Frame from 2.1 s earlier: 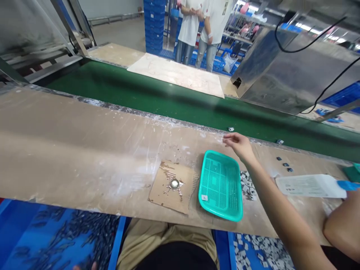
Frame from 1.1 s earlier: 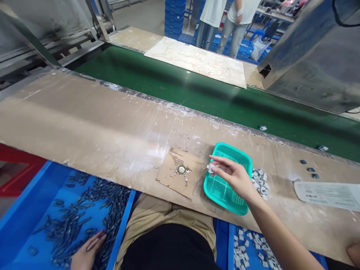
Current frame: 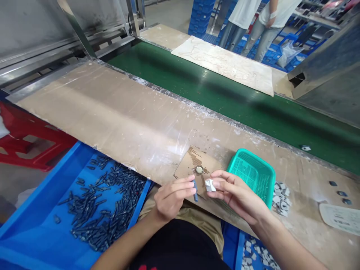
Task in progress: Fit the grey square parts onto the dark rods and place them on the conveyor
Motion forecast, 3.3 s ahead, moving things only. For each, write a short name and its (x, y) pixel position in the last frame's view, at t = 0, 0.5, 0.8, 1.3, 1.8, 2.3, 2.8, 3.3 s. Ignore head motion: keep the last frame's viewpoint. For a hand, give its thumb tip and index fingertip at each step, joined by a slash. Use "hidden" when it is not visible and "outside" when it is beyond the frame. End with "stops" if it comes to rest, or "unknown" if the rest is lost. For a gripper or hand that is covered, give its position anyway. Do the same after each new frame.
grey square part: (210, 185) (208, 194) (208, 192) (213, 185) (204, 183) (228, 150) (267, 126) (267, 126)
dark rod: (195, 190) (200, 196) (199, 191) (201, 182) (200, 178) (224, 147) (266, 126) (266, 126)
left hand: (187, 191)/(196, 190) (196, 198)/(206, 199) (197, 189)/(205, 192) (207, 182)/(199, 182) (212, 183)/(202, 182) (177, 167)/(175, 166) unknown
right hand: (213, 183)/(211, 177) (213, 191)/(214, 186) (215, 189)/(214, 183) (219, 190)/(234, 185) (209, 187)/(218, 179) (236, 148)/(244, 146) (291, 120)/(290, 121) (309, 226)/(309, 226)

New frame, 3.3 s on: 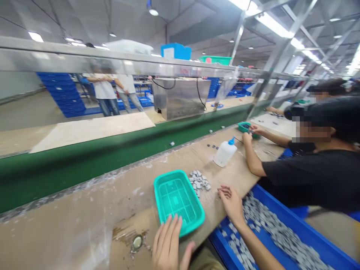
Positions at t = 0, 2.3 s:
green plastic basket: (178, 201) (267, 232)
left hand: (182, 238)/(180, 220) (265, 235)/(257, 227)
right hand: (221, 189)/(222, 187) (270, 246)/(264, 217)

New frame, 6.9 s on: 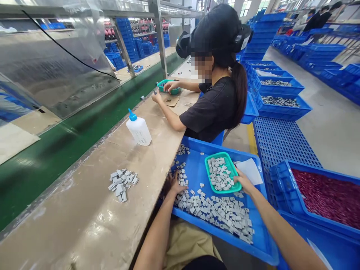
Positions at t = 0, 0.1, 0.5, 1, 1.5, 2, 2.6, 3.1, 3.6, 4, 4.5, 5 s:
left hand: (186, 185)/(178, 173) (192, 190)/(185, 176) (192, 189)/(184, 181) (210, 199)/(203, 188) (206, 196)/(201, 189) (212, 184)/(206, 162) (209, 226)/(208, 199) (211, 225)/(213, 210) (211, 217)/(211, 211) (210, 202)/(206, 202) (207, 186)/(200, 171) (215, 225)/(211, 197)

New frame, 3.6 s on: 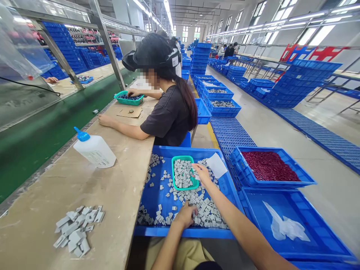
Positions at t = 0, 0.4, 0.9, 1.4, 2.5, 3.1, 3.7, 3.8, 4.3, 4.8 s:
white paper slip: (217, 165) (217, 165) (217, 165) (217, 165) hidden (235, 156) (234, 164) (235, 162) (224, 165) (231, 161)
left hand: (197, 220)/(196, 214) (193, 205)/(189, 207) (187, 190)/(177, 178) (202, 227)/(192, 200) (194, 199)/(192, 201) (207, 207)/(204, 187) (217, 224)/(214, 210) (215, 223)/(211, 212) (209, 211)/(204, 209) (211, 200)/(205, 181)

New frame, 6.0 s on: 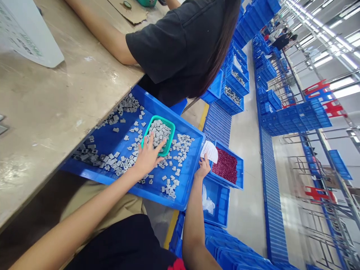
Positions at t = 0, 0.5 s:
left hand: (163, 157)/(162, 138) (151, 185)/(157, 170)

